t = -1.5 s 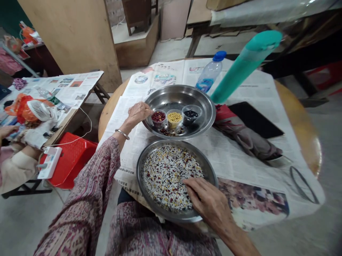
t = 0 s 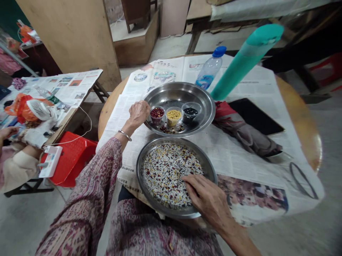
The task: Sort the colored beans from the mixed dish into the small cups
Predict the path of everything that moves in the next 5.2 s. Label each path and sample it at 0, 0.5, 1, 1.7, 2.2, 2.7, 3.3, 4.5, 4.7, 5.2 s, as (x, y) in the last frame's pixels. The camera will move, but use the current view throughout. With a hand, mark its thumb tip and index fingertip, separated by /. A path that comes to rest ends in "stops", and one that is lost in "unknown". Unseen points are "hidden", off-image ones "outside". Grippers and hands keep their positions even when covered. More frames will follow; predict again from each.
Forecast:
left hand: (147, 109)/(148, 110) (144, 104)/(146, 109) (133, 132)/(139, 138) (114, 170)/(117, 173) (112, 198)/(110, 192) (122, 182)/(121, 184) (129, 189)/(133, 188) (181, 179)/(181, 157) (185, 177)/(191, 173) (163, 182)/(166, 182)
right hand: (188, 183)/(181, 179) (188, 183)/(181, 179) (187, 183)/(182, 181) (187, 183)/(183, 180) (186, 181)/(181, 179) (165, 168)/(162, 165) (173, 168)/(168, 168) (197, 179)/(185, 169) (204, 180)/(191, 169) (197, 178)/(187, 170)

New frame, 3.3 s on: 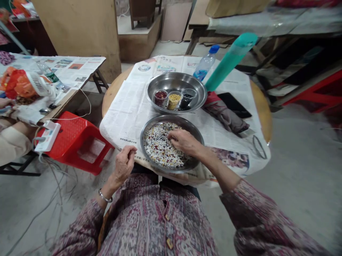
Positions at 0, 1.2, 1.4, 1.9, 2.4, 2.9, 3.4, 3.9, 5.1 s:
left hand: (134, 152)/(138, 152) (176, 148)/(178, 131) (180, 147)/(185, 144) (162, 150)/(164, 151) (172, 149)/(177, 146) (154, 152)/(160, 145) (182, 164)/(187, 159) (163, 140)/(162, 132) (172, 140)/(168, 133)
right hand: (171, 139)/(166, 141) (190, 145)/(181, 139) (196, 143)/(187, 137) (190, 144)/(183, 139) (192, 144)/(184, 139) (191, 144)/(183, 139) (195, 141)/(188, 136) (194, 141)/(188, 136) (196, 142)/(191, 134)

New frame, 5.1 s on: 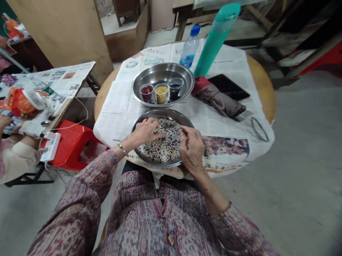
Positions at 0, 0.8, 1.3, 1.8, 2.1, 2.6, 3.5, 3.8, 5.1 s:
mixed beans and white grains: (162, 140) (161, 140) (156, 139) stops
left hand: (162, 136)/(158, 129) (150, 134)/(154, 136) (145, 143)/(146, 146) (144, 143)/(145, 146) (141, 141)/(146, 143) stops
right hand: (182, 134)/(178, 127) (174, 137)/(172, 130) (154, 142)/(153, 138) (163, 157)/(161, 160) (150, 153)/(145, 148) (165, 128)/(163, 124) (160, 143)/(157, 144) (165, 134)/(161, 137) unknown

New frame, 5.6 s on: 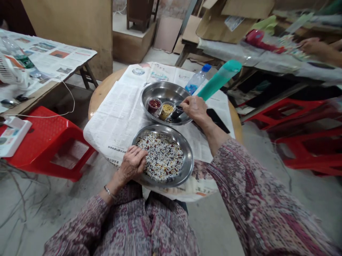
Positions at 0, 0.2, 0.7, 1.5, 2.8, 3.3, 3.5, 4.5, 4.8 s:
left hand: (145, 157)/(149, 157) (145, 157)/(149, 158) (145, 156)/(148, 158) (145, 156)/(148, 156) (145, 156)/(148, 157) (149, 156)/(154, 145) (152, 161)/(158, 139) (141, 161)/(148, 155) (152, 157)/(158, 149)
right hand: (182, 105)/(181, 106) (171, 129)/(170, 132) (163, 148)/(161, 150) (164, 165)/(162, 155) (167, 148)/(165, 143) (175, 154)/(171, 149) (170, 164)/(169, 156) (168, 169)/(166, 159) (162, 156)/(157, 152)

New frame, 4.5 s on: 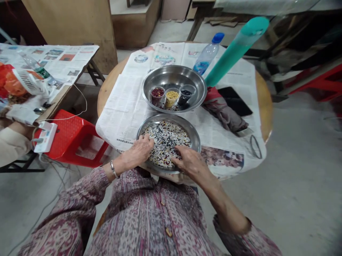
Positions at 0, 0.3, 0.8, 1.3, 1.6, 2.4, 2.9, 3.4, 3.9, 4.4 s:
left hand: (147, 150)/(153, 144) (158, 145)/(164, 138) (150, 139)/(159, 135) (157, 156)/(162, 152) (170, 145)/(175, 143) (177, 152)/(185, 147) (168, 131)/(168, 128) (176, 148)/(181, 149) (171, 131)/(175, 132) (166, 148)/(169, 148)
right hand: (173, 156)/(172, 147) (167, 145)/(163, 141) (161, 146)/(154, 143) (170, 155)/(165, 153) (184, 149)/(176, 140) (191, 151)/(187, 142) (186, 149)/(184, 141) (189, 151)/(185, 144) (187, 151)/(184, 145) (186, 151)/(183, 145)

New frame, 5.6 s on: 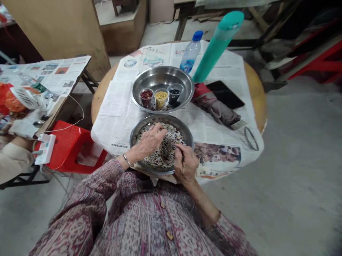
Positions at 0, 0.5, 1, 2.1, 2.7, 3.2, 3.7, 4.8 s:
left hand: (163, 137)/(166, 135) (164, 145)/(168, 145) (167, 153)/(172, 152) (158, 141)/(164, 137) (150, 147)/(152, 148) (148, 147)/(152, 146) (145, 151)/(150, 149) (143, 150)/(147, 148)
right hand: (178, 151)/(173, 145) (178, 151)/(174, 145) (178, 151)/(174, 145) (177, 150)/(173, 145) (162, 146)/(161, 141) (169, 164)/(164, 168) (149, 146)/(141, 140) (157, 136)/(154, 133)

